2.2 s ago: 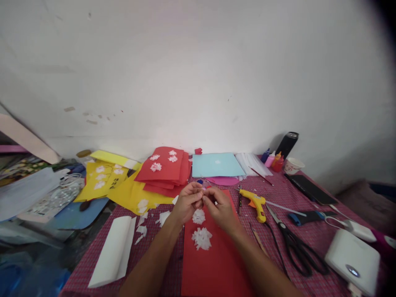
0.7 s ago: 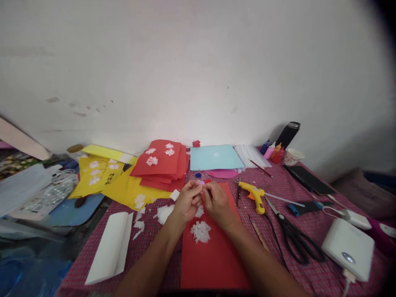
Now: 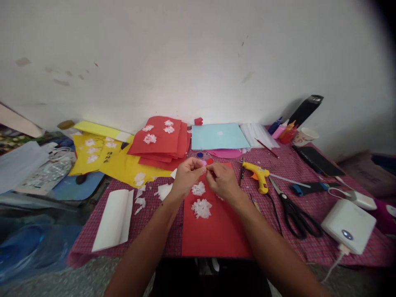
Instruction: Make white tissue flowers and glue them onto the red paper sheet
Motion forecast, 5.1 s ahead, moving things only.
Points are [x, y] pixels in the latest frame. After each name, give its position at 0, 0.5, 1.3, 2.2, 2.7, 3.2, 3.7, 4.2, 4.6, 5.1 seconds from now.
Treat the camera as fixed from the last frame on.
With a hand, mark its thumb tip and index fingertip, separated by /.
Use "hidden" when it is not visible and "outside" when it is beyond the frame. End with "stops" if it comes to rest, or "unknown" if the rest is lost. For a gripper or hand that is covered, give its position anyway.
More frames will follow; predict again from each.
stack of small white tissue squares: [174, 173] [174, 173] [174, 173] [174, 173] [176, 173] [172, 170] [185, 171] [192, 175] stops
left hand: [207, 167]/[201, 166] [206, 169]/[202, 165] [167, 152]/[161, 147] [168, 155]/[168, 149] [175, 176]/[174, 174] [176, 172]/[172, 173] [191, 175]/[188, 174] [196, 181]/[193, 173] [193, 173]/[192, 170] [194, 175]/[193, 174]
right hand: [209, 171]/[206, 174] [211, 171]/[210, 174] [235, 159]/[233, 164] [231, 160]/[230, 165] [226, 162]/[226, 158] [222, 162]/[222, 161] [204, 169]/[202, 167] [197, 176]/[199, 177] stops

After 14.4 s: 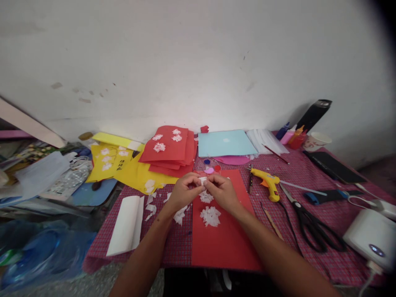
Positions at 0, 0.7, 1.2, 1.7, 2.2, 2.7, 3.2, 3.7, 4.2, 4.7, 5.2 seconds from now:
stack of small white tissue squares: [203, 180] [204, 178] [208, 175] [207, 177] [205, 179] [205, 179] [205, 179] [206, 179] [203, 181] [200, 184] [198, 187]
left hand: [205, 187]/[201, 188] [199, 183]/[195, 183] [195, 179]/[192, 181] [176, 196]/[175, 200] [168, 204]/[171, 209] [178, 198]/[181, 196] [159, 208]/[164, 204] [164, 231]/[166, 231] [149, 212]/[155, 209] [196, 198]/[197, 191] [197, 193]/[199, 192]
right hand: [205, 181]/[208, 189] [209, 177]/[212, 186] [213, 174]/[215, 183] [212, 175]/[216, 185] [212, 177]/[214, 186] [211, 177]/[214, 185] [212, 177]/[215, 185] [212, 178]/[215, 187] [210, 178]/[213, 187] [205, 184]/[208, 191] [204, 193]/[202, 194]

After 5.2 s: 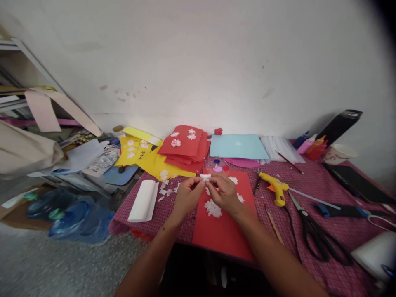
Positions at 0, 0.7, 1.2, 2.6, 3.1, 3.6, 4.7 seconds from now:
thin white tissue layer: hidden [201, 181] [183, 183] hidden hidden hidden hidden
left hand: [204, 182]/[206, 183] [197, 184]/[198, 188] [178, 189]/[182, 189] [200, 182]/[201, 182] [195, 182]/[195, 185] [200, 184]/[202, 185] [177, 179]/[178, 181]
right hand: [210, 183]/[208, 184] [214, 173]/[217, 181] [216, 172]/[218, 180] [209, 186]/[202, 182] [209, 184]/[204, 181] [207, 183]/[205, 187] [216, 173]/[216, 180]

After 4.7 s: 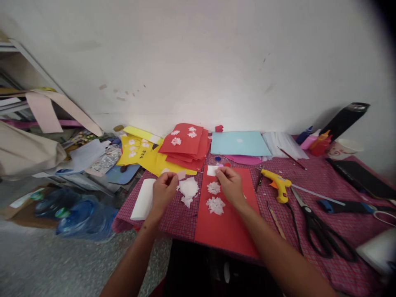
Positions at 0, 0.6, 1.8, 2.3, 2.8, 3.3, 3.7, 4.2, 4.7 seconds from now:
left hand: [178, 177]/[179, 179] [189, 188]/[194, 186] [182, 182]/[182, 185] [174, 192]/[180, 195] [191, 186]/[192, 186] [192, 192]/[187, 186] [191, 191]/[185, 190] [190, 196]/[183, 190] [197, 196]/[192, 192]
right hand: [217, 170]/[217, 177] [212, 175]/[212, 181] [213, 179]/[207, 177] [212, 176]/[210, 174] [216, 171]/[216, 169] [216, 171]/[217, 165] [215, 171]/[217, 166] [215, 172]/[216, 166] [213, 176]/[212, 168]

